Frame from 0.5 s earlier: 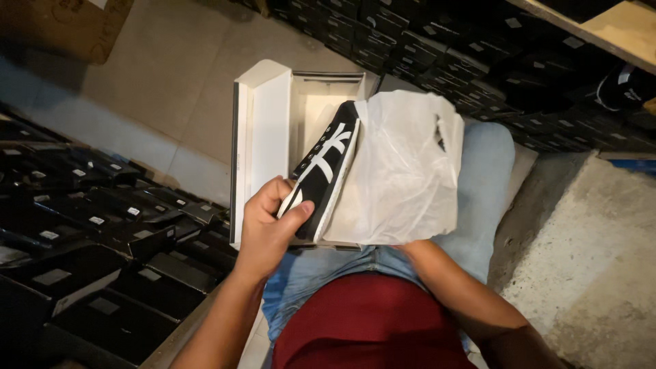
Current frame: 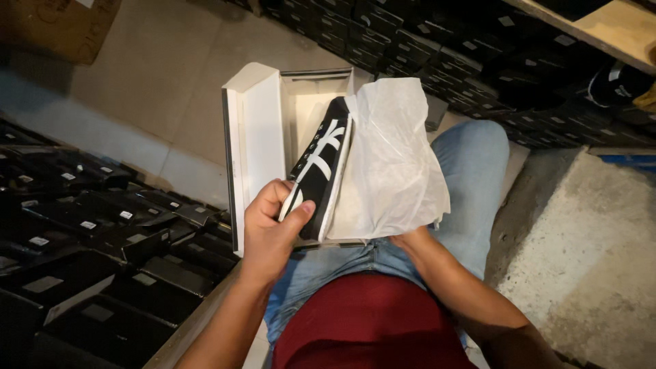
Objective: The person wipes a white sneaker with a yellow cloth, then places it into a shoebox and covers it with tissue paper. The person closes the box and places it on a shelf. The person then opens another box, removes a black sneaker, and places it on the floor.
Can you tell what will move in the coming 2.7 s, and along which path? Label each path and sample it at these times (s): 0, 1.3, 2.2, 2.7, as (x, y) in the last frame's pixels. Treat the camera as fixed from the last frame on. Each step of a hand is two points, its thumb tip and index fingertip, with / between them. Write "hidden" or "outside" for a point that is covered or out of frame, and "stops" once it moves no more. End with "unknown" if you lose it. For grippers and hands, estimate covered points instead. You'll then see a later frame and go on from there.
black sneaker with white stripes: (320, 170) (300, 164) (527, 57) (434, 102)
open shoebox with tissue paper: (305, 157) (286, 147) (268, 153) (239, 153)
left hand: (313, 208)/(292, 222) (311, 243)/(280, 200) (338, 231)/(318, 190) (315, 222)/(289, 203)
right hand: (361, 202)/(359, 194) (303, 220)/(297, 176) (534, 85)/(586, 60) (420, 111)/(436, 114)

